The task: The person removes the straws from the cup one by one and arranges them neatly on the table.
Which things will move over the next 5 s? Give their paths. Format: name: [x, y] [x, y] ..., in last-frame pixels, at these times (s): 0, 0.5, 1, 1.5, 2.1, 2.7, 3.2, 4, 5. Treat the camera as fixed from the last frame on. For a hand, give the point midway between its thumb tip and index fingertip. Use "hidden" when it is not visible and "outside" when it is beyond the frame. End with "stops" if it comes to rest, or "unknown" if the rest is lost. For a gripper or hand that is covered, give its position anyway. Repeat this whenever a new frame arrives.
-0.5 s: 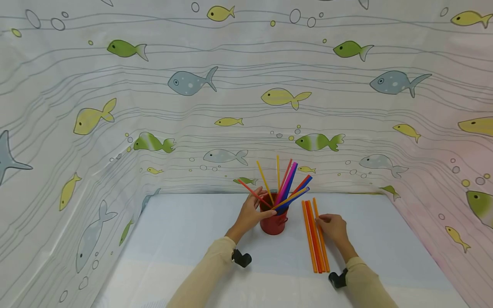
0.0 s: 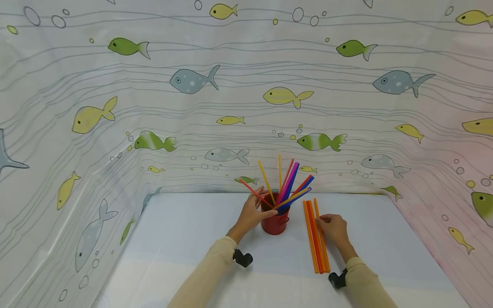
orange straw: [321, 234] [321, 234] [323, 234] [326, 238] [327, 247] stops
right hand: [315, 221] [314, 221] [315, 222] [316, 223] [316, 214] [305, 202] [295, 201] stops

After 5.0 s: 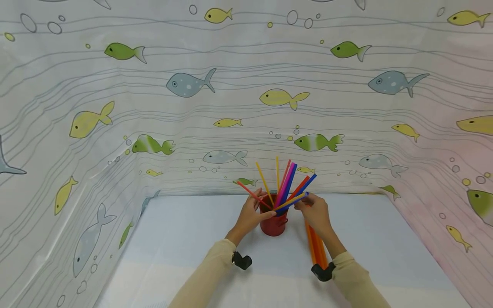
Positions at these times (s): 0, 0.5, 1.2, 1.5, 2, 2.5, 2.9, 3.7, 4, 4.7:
blue straw: [297, 195] [301, 192] [311, 188] [316, 184] [322, 186] [325, 195] [325, 205] [324, 226] [324, 230] [323, 233]
right hand: [292, 200] [296, 194] [307, 188] [313, 185] [322, 181] [325, 186] [323, 193] [319, 213] [319, 217] [318, 221]

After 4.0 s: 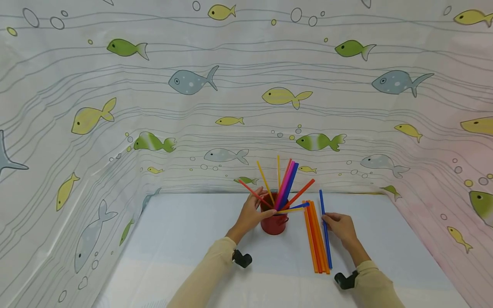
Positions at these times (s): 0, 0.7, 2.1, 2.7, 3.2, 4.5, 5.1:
blue straw: [326, 229] [325, 232] [324, 239] stops
right hand: [320, 216] [318, 220] [314, 211] [304, 202] [298, 202] [289, 199] [298, 192]

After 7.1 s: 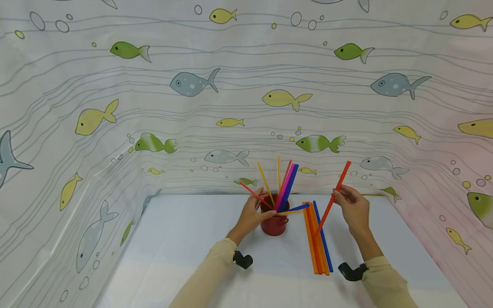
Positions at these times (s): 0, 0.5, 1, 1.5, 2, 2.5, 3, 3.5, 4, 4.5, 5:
red straw: [333, 198] [332, 211] [332, 222] [330, 230] [329, 232] [327, 233] [324, 235] [325, 235] [326, 240] stops
right hand: [334, 189] [331, 197] [328, 207] [325, 216] [324, 219] [322, 220] [322, 223] [322, 223] [320, 216] [308, 205] [293, 197]

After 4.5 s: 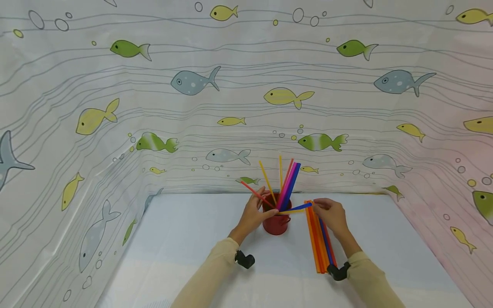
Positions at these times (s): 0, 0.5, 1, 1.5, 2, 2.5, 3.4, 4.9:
blue straw: [292, 187] [292, 187] [292, 187] [292, 187] [292, 186] [295, 185] [307, 180] [330, 206]
right hand: [310, 204] [295, 196] [288, 193] [287, 192] [286, 192] [289, 189] [304, 178] [328, 194]

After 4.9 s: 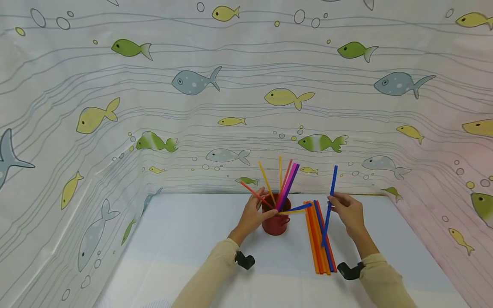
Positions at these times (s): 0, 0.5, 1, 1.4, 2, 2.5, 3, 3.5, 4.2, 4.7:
blue straw: [330, 206] [332, 216] [333, 227] [332, 231] [332, 232] [329, 235] stops
right hand: [327, 195] [328, 204] [328, 214] [326, 219] [326, 221] [325, 223] [326, 225] [328, 228] [325, 219] [309, 210]

